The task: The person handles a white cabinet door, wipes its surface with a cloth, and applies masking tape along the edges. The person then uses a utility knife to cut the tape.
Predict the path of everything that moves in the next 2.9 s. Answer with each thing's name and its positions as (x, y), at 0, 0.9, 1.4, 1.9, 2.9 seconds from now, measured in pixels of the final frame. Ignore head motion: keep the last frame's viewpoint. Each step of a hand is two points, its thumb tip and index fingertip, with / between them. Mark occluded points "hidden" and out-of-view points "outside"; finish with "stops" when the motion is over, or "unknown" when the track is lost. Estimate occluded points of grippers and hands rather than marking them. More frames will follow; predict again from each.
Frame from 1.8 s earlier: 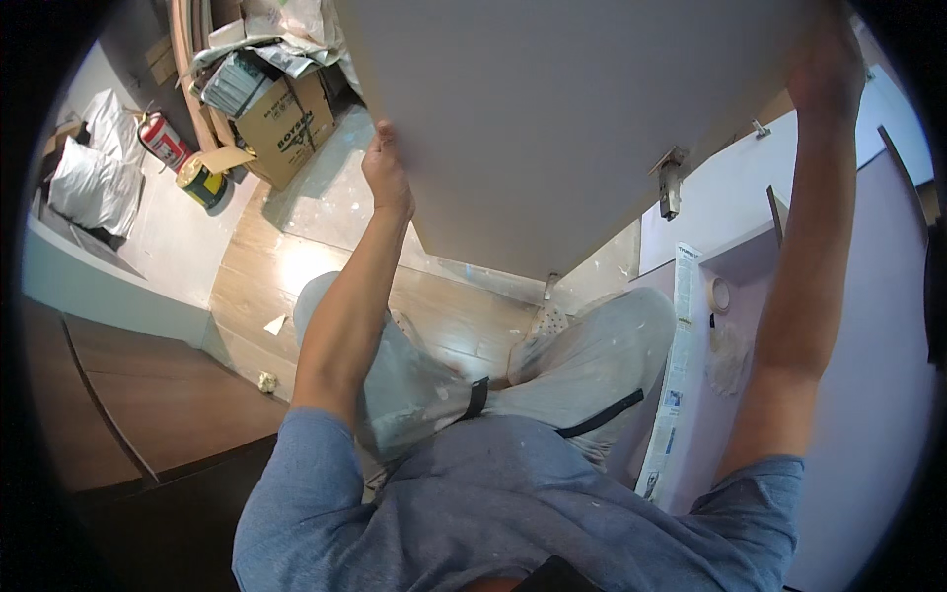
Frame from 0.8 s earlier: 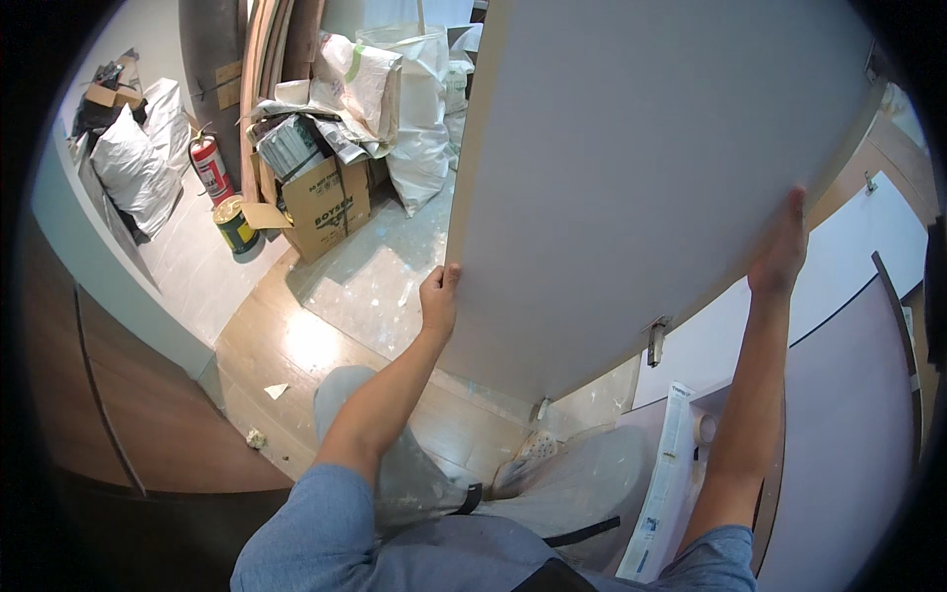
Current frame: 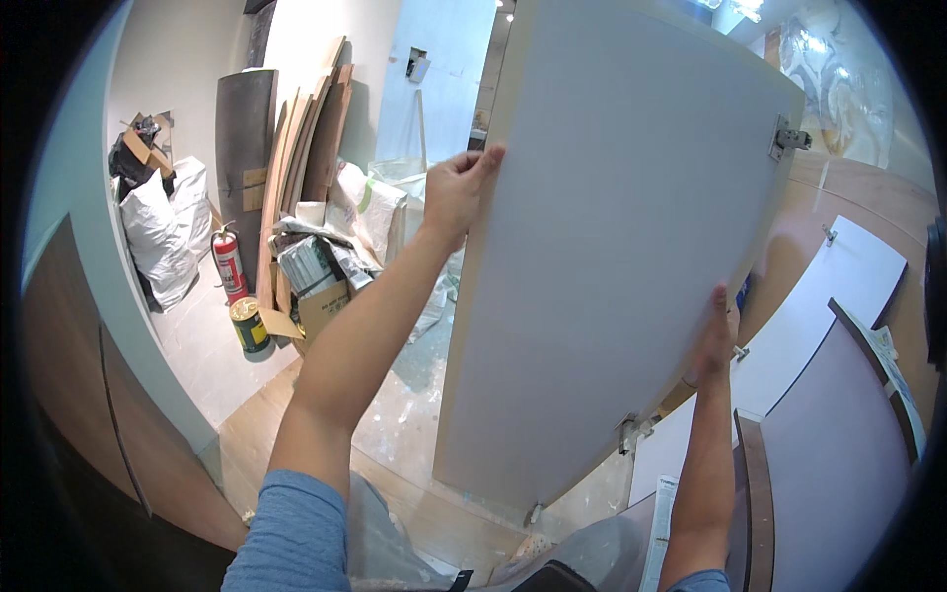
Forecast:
white cabinet door with taped edges: (592, 296) (594, 284) (611, 284) (608, 280) (628, 257)
left hand: (501, 147)/(500, 166) (699, 171)/(720, 140) (747, 103)/(738, 37) (585, 43)/outside (701, 4)/outside
right hand: (723, 284)/(703, 268) (715, 292)/(700, 275) (694, 301)/(697, 289) (685, 298)/(694, 283) (770, 54)/(770, 49)

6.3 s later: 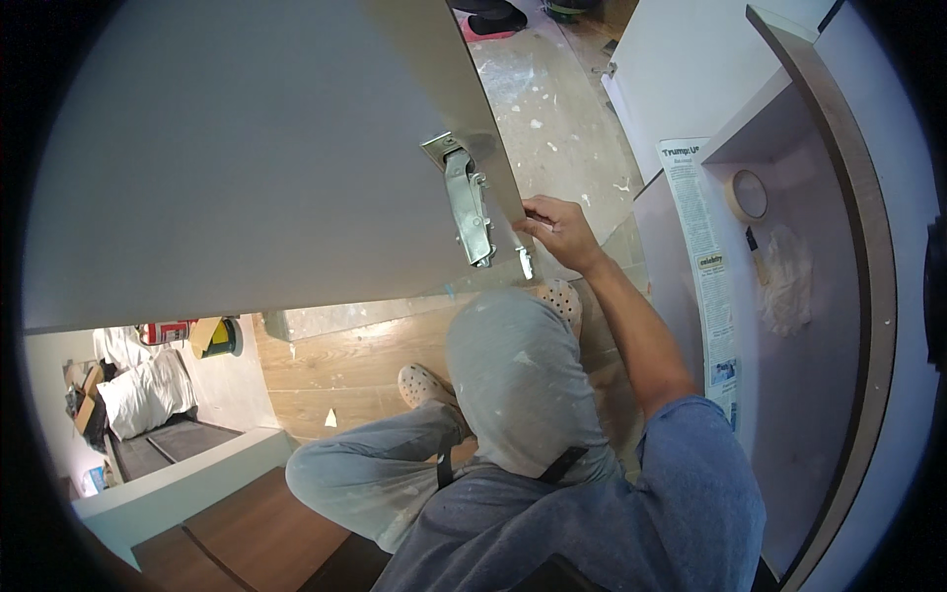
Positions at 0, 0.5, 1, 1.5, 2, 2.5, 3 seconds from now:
white cabinet door with taped edges: (281, 163) (246, 182) (187, 174) hidden hidden hidden hidden
right hand: (518, 226)/(514, 210) (524, 241)/(523, 230) (551, 122)/(546, 113) unknown

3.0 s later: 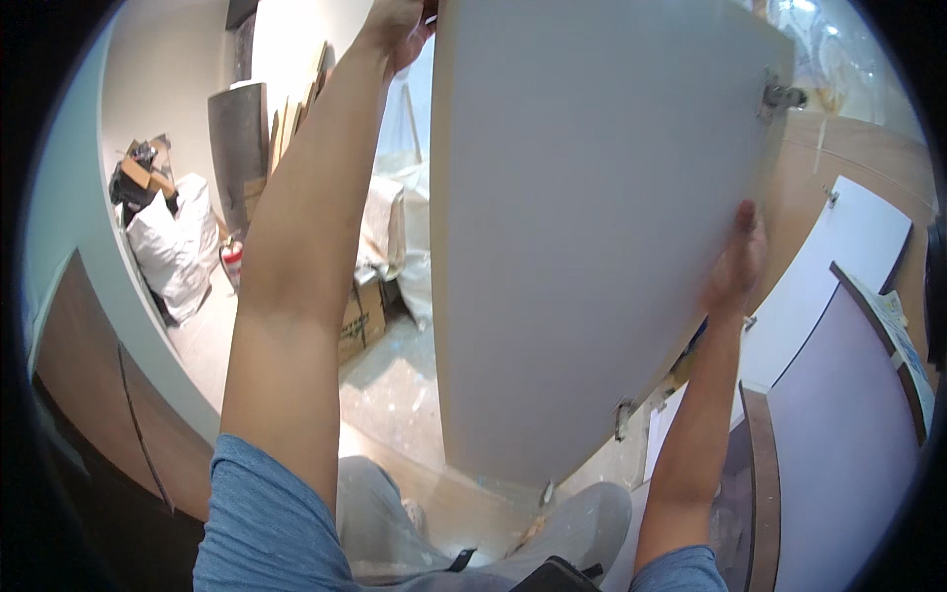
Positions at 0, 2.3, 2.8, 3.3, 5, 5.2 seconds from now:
white cabinet door with taped edges: (577, 259) (628, 370) (654, 375) hidden (569, 286) (565, 269)
left hand: outside (451, 460)/(454, 461) (453, 463)/(455, 464) (435, 460)/(436, 463) unknown

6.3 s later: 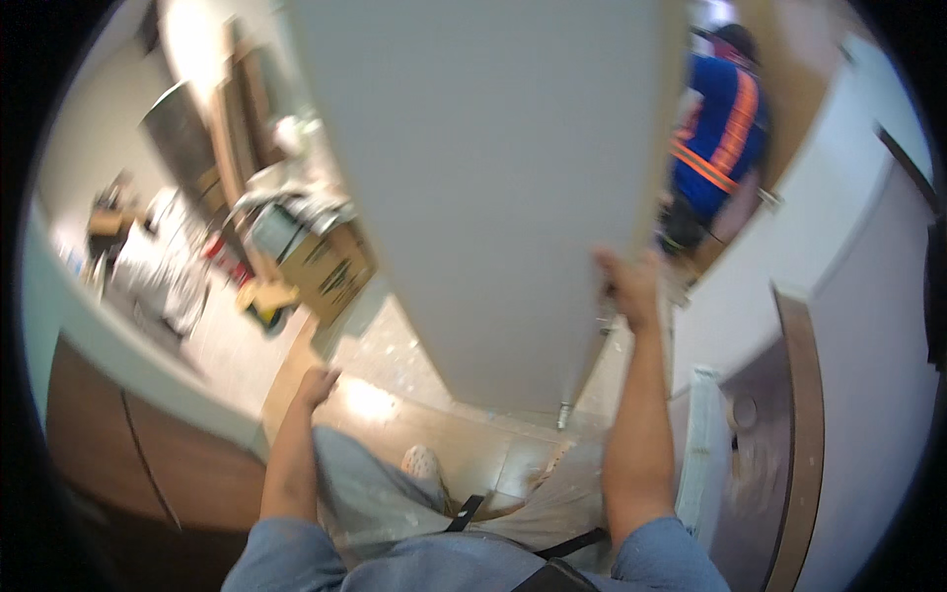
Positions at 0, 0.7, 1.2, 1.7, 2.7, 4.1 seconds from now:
white cabinet door with taped edges: (496, 185) (504, 191) (518, 153) (466, 87) (458, 18) (644, 9)
left hand: (338, 372)/(332, 388) (304, 188)/(323, 165) unknown
right hand: (591, 253)/(602, 261) (608, 259)/(615, 250) (596, 262)/(607, 261) (615, 64)/(632, 71) (641, 90)/(672, 109) (849, 51)/(854, 45)

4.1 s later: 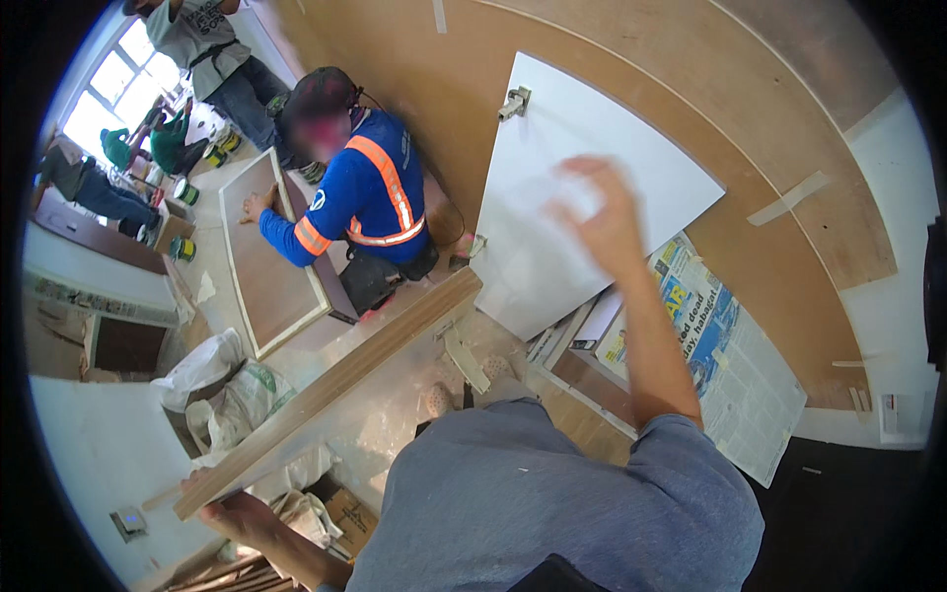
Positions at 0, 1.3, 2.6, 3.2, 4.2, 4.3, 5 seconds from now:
white cabinet door with taped edges: (370, 407) (312, 419) (361, 328) (464, 254) (508, 241) (510, 236) (521, 208)
plain white cabinet door with hinges: (555, 229) (535, 272) (632, 432) (650, 447) (632, 462) (634, 459) (640, 457)
left hand: (195, 507)/(193, 473) (175, 509)/(176, 488) (201, 446)/(195, 422) (305, 246)/(309, 219) (443, 108)/(451, 99) (446, 96)/(455, 90) (454, 51)/(461, 51)
right hand: (549, 220)/(556, 181) (484, 240)/(508, 199) (652, 532)/(684, 520) (712, 522)/(734, 515) (732, 520)/(747, 506) (733, 517)/(748, 504) (730, 511)/(747, 502)

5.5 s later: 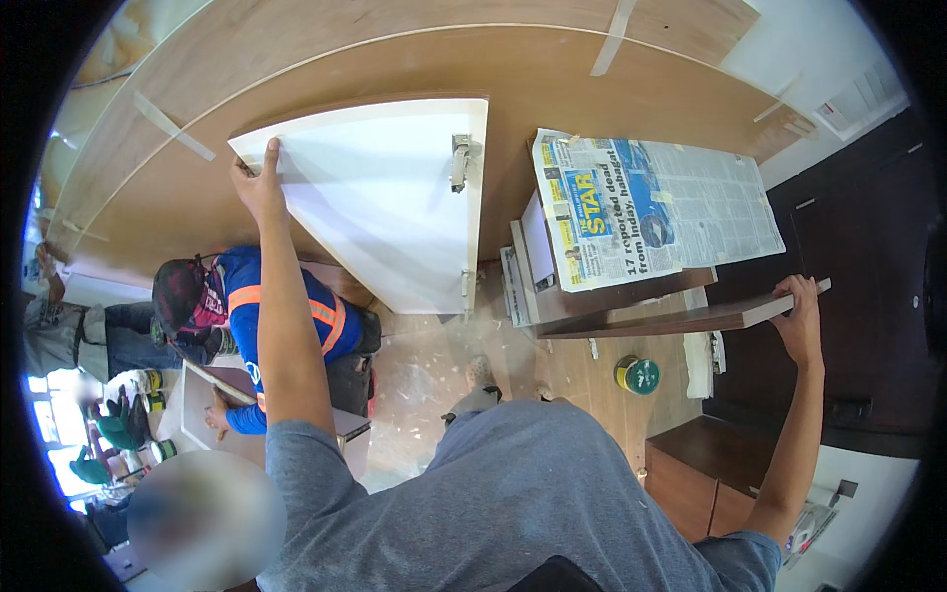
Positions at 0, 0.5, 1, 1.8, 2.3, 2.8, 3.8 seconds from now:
plain white cabinet door with hinges: (666, 323) (684, 307) (699, 318) (698, 384) (685, 464) (538, 387) (587, 450)
left hand: (273, 138)/(252, 143) (301, 185)/(277, 185) (556, 441)/(553, 450) (648, 488)/(646, 488) (635, 461)/(630, 453) (593, 478)/(577, 458) (639, 518)/(638, 516)
right hand: (776, 314)/(783, 295) (771, 300)/(779, 280) (768, 285)/(771, 259) (757, 349)/(752, 322) (777, 502)/(779, 488) unknown

